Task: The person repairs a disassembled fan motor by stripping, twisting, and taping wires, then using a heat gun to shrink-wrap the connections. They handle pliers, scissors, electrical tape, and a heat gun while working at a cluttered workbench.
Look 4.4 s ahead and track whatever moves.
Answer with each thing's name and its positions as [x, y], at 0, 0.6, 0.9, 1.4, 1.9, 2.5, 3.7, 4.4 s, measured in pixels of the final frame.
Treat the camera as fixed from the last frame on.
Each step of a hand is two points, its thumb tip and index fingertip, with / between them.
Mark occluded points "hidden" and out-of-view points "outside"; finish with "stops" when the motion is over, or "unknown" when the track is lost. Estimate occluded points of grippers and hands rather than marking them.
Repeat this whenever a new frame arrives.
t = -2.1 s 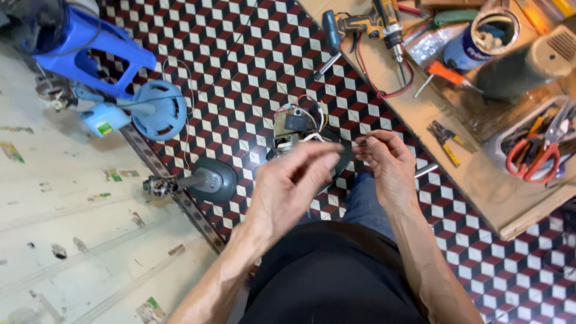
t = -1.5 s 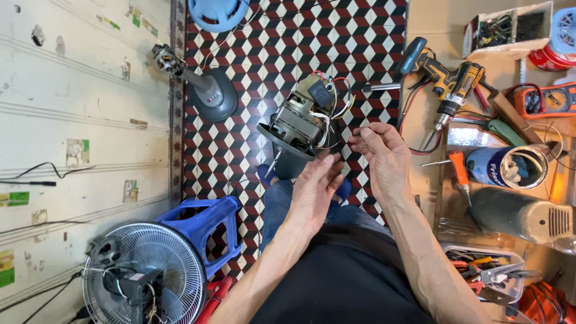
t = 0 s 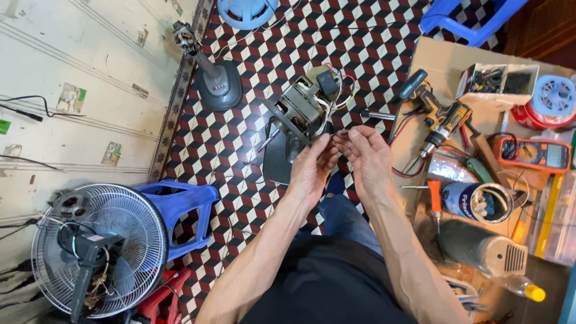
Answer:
right hand: [355, 131]/[353, 128] [354, 133]/[353, 132] [355, 135]/[353, 134] [352, 136]/[350, 133] [349, 136]/[349, 134] [345, 136]/[344, 135] [337, 145]/[337, 138] [337, 140]/[338, 138]

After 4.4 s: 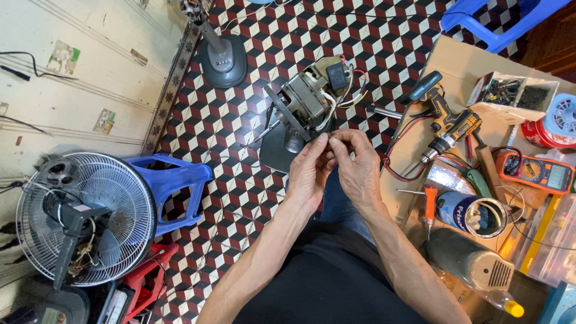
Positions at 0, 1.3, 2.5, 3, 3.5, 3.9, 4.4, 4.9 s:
fan motor lead wires: [328, 121] [324, 121] [319, 127] [320, 128] [323, 134] [330, 132] [336, 131] [334, 131]
short thin wire piece: [329, 134] [334, 128] [323, 138] [323, 140] [323, 147] [329, 148] [334, 144] [332, 142]
left hand: [320, 138]/[326, 140] [320, 134]/[321, 140] [311, 147]/[319, 147] [315, 146]/[322, 147] [323, 163]/[314, 147] [324, 159]/[321, 150] [329, 154]/[324, 144] [329, 153]/[325, 141]
right hand: [334, 142]/[334, 140] [350, 132]/[343, 124] [333, 146]/[327, 137] [329, 146]/[326, 138] [328, 152]/[331, 145] [335, 157]/[334, 145] [345, 150]/[344, 142] [341, 145]/[339, 137]

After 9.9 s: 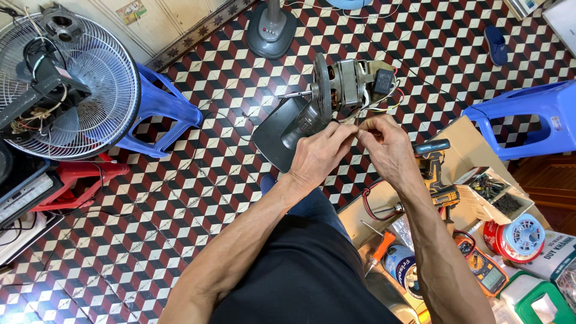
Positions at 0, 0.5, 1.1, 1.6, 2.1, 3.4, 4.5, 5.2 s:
short thin wire piece: [358, 128] [358, 128] [358, 133] [357, 131] [354, 130] [355, 136] [353, 132] [350, 137]
left hand: [350, 140]/[354, 127] [352, 138]/[352, 127] [351, 141]/[350, 132] [352, 139]/[349, 133] [350, 135]/[348, 130] [352, 138]/[348, 133] [347, 136]/[343, 129] [345, 138]/[341, 132]
right hand: [361, 131]/[361, 130] [359, 133]/[362, 131] [358, 141]/[364, 133] [360, 136]/[363, 126] [357, 136]/[350, 129] [362, 141]/[359, 135] [360, 131]/[352, 140] [357, 133]/[350, 139]

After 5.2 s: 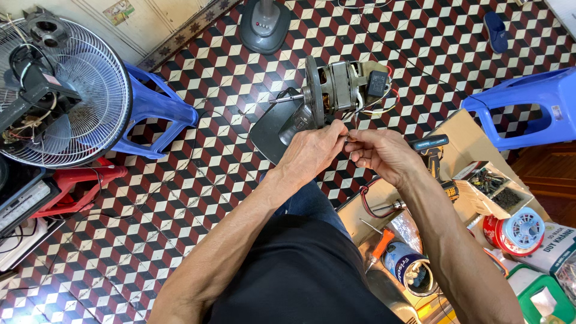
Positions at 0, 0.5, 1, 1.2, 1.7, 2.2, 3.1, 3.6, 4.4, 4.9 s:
right hand: [355, 132]/[348, 139] [358, 133]/[352, 137] [362, 131]/[351, 133] [370, 134]/[355, 136] [354, 139]/[354, 129] [353, 141]/[355, 135] [357, 129]/[351, 136] [357, 131]/[351, 139] [353, 139]/[356, 128] [352, 137]/[354, 131]

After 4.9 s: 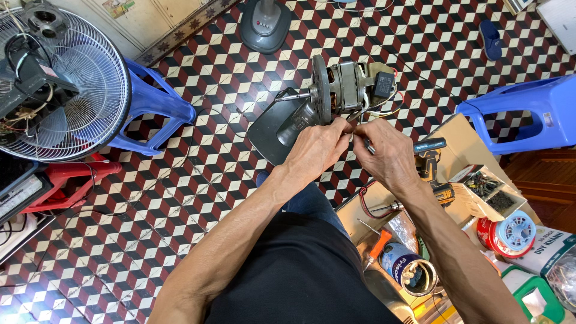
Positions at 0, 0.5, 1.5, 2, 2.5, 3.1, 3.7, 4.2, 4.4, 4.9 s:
left hand: [348, 136]/[345, 129] [347, 134]/[344, 127] [345, 137]/[337, 133] [341, 135]/[335, 128] [343, 146]/[343, 143] [338, 128]/[340, 135] [346, 133]/[343, 122] [345, 132]/[342, 126] [345, 135]/[341, 129] [343, 135]/[337, 132]

